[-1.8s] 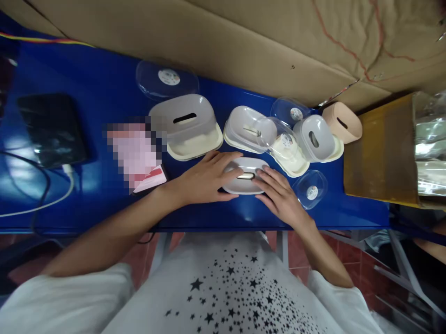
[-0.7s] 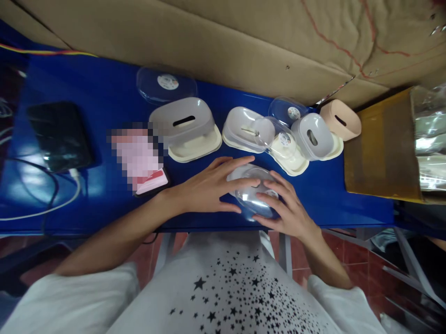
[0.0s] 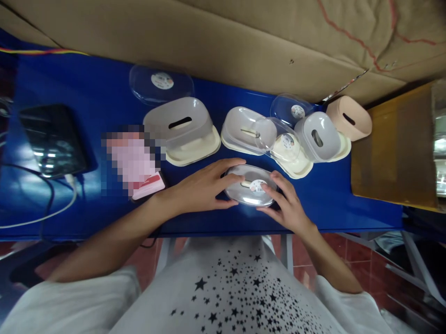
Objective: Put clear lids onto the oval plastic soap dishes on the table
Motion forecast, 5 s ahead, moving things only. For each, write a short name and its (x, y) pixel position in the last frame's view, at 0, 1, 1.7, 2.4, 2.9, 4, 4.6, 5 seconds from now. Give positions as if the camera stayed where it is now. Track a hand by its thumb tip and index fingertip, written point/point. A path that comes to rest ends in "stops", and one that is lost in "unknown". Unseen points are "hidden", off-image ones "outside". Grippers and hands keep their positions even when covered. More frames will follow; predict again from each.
grey oval soap dish: (249, 186) (233, 137) stops
clear lid with sticker: (251, 185) (235, 134) stops
grey oval soap dish: (318, 136) (321, 135) (261, 200) (255, 197) (255, 198) (253, 206) (259, 178) (255, 181)
cream oval base tray: (293, 158) (272, 198) hidden hidden hidden hidden hidden hidden
clear lid with sticker: (277, 138) (277, 138) (277, 138) (277, 138) (288, 149) (255, 207) (261, 176) (256, 179)
cream oval base tray: (344, 147) (344, 147) (344, 147) (333, 138) (333, 142) stops
left hand: (235, 199)/(243, 181) (241, 203)/(253, 199) (240, 207)/(255, 195) (240, 217)/(245, 197) (241, 213)/(251, 193) (239, 217)/(256, 195) (235, 191)/(247, 179) (243, 206)/(247, 180)
right hand: (259, 206)/(262, 186) (312, 158)/(320, 145) (275, 218)/(273, 211) (308, 151)/(315, 133) (283, 167)/(300, 139) (259, 223)/(257, 203) (290, 181)/(300, 152) (271, 196)/(279, 171)

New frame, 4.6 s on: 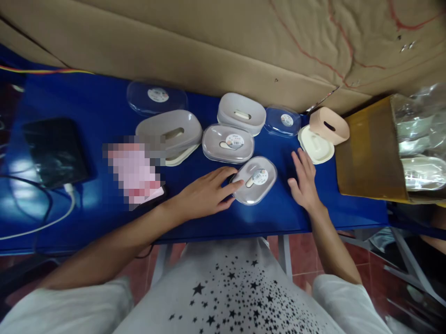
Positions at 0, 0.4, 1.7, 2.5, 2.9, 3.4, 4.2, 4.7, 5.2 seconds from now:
grey oval soap dish: (254, 181) (250, 185) (246, 174) (323, 154) stops
clear lid with sticker: (255, 179) (251, 183) (248, 173) (326, 152) stops
peach oval soap dish: (329, 125) (329, 125) (307, 182) (257, 218) (257, 219) (263, 219) (254, 209) (249, 194) (247, 193)
cream oval base tray: (316, 146) (316, 146) (290, 183) hidden hidden hidden hidden hidden hidden
clear lid with sticker: hidden hidden (324, 137) (324, 137) (320, 135) (316, 171) (277, 197) (252, 193) (247, 192)
left hand: (232, 195)/(242, 183) (239, 209)/(242, 184) (233, 193)/(246, 190) (243, 230)/(252, 219) (241, 232)/(247, 219) (243, 223)/(251, 220) (237, 217)/(249, 212) (235, 203)/(243, 174) (234, 207)/(244, 172)
right hand: (282, 183)/(289, 156) (265, 198)/(271, 175) (302, 200)/(300, 190) (258, 238)/(251, 228) (312, 155)/(321, 143) (307, 182)/(320, 166) (277, 224)/(280, 189) (254, 212)/(259, 188) (256, 214)/(263, 174)

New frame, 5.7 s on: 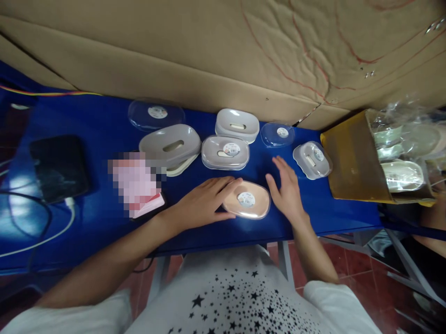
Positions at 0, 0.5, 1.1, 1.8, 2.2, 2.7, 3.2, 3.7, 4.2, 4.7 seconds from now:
peach oval soap dish: (246, 199) (242, 192) (241, 193) (231, 193) (224, 185) (193, 186) stops
clear lid with sticker: (247, 199) (242, 190) (241, 191) (231, 192) (224, 183) (191, 185) stops
grey oval soap dish: (237, 124) (237, 124) (237, 124) (237, 124) (277, 140) (281, 147) (287, 179) (288, 178) (296, 179) (294, 181)
cream oval base tray: hidden hidden hidden hidden (239, 128) (239, 128) (241, 128) (243, 134) (240, 239) (255, 200)
clear lid with sticker: (277, 135) (274, 167) (245, 192) (269, 160) (273, 162) stops
left hand: (233, 213)/(243, 181) (227, 203)/(239, 178) (233, 209)/(239, 169) (217, 206)/(227, 182) (219, 203)/(228, 184) (222, 201)/(233, 189) (232, 132)/(227, 118) (236, 135)/(240, 117) (221, 240)/(213, 214) (244, 204)/(247, 183)
right hand: (270, 175)/(274, 154) (269, 182)/(275, 163) (249, 212)/(242, 189) (261, 157)/(261, 138) (278, 151)/(274, 153) (287, 167)/(279, 160) (285, 202)/(284, 189) (284, 199)/(286, 186) (244, 216)/(233, 203) (293, 203)/(290, 187)

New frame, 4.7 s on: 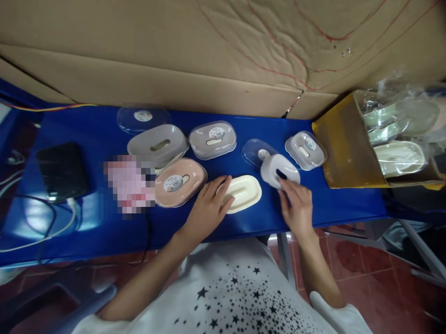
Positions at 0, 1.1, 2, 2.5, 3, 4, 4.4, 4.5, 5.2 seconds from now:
grey oval soap dish: (280, 172) (239, 197) (235, 195) (237, 195) (237, 194) (246, 180) (248, 156) stops
clear lid with sticker: (258, 153) (261, 154) (237, 193) (239, 193) (239, 192) (248, 179) (250, 154) stops
grey oval soap dish: (157, 145) (157, 145) (157, 145) (157, 145) (157, 145) (166, 144) (167, 143) (167, 143) (172, 136)
cream oval base tray: (168, 165) (168, 165) (168, 165) (168, 165) (168, 165) (168, 165) (175, 159) (176, 157) (190, 145)
left hand: (231, 198)/(233, 177) (229, 215)/(238, 198) (229, 210)/(223, 178) (231, 210)/(226, 177) (234, 212)/(228, 176) (172, 159)/(167, 132) (174, 161)/(164, 128) (173, 161)/(164, 128) (184, 170)/(171, 131)
right hand: (282, 194)/(276, 178) (259, 184)/(256, 164) (246, 210)/(234, 196) (248, 210)/(237, 197) (248, 210)/(237, 195) (256, 209)/(253, 191) (252, 187)/(254, 164) (252, 186)/(254, 163) (251, 186)/(259, 162)

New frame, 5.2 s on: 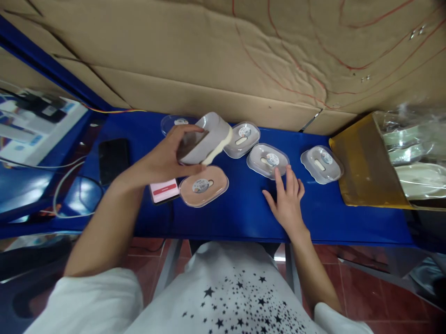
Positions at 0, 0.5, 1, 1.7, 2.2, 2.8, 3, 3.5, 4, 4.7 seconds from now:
grey oval soap dish: (204, 139) (257, 202) (250, 182) (246, 185) (246, 185) (248, 188) (247, 189) (266, 206) (257, 202) (255, 204)
cream oval base tray: (218, 148) (258, 218) (259, 212) (268, 206) (283, 209) (283, 209) (282, 208) (269, 219) hidden hidden
clear lid with sticker: (177, 123) (177, 123) (177, 123) (184, 128) (266, 217) (303, 191) (304, 184) (304, 184) (304, 184) (280, 195)
left hand: (211, 168)/(205, 135) (258, 216)/(256, 197) (255, 203)/(252, 183) (192, 134)/(181, 119) (260, 235)/(264, 205) (247, 209)/(251, 198) (248, 209)/(248, 201) (251, 222)/(263, 216) (242, 214)/(249, 205) (244, 218)/(249, 203)
right hand: (265, 192)/(276, 169) (270, 208)/(275, 194) (273, 223)/(269, 212) (276, 223)/(277, 217) (283, 232)/(292, 212) (303, 208)/(313, 191) (297, 213)/(302, 196) (277, 224)/(278, 205) (268, 221)/(264, 210) (284, 214)/(286, 198)

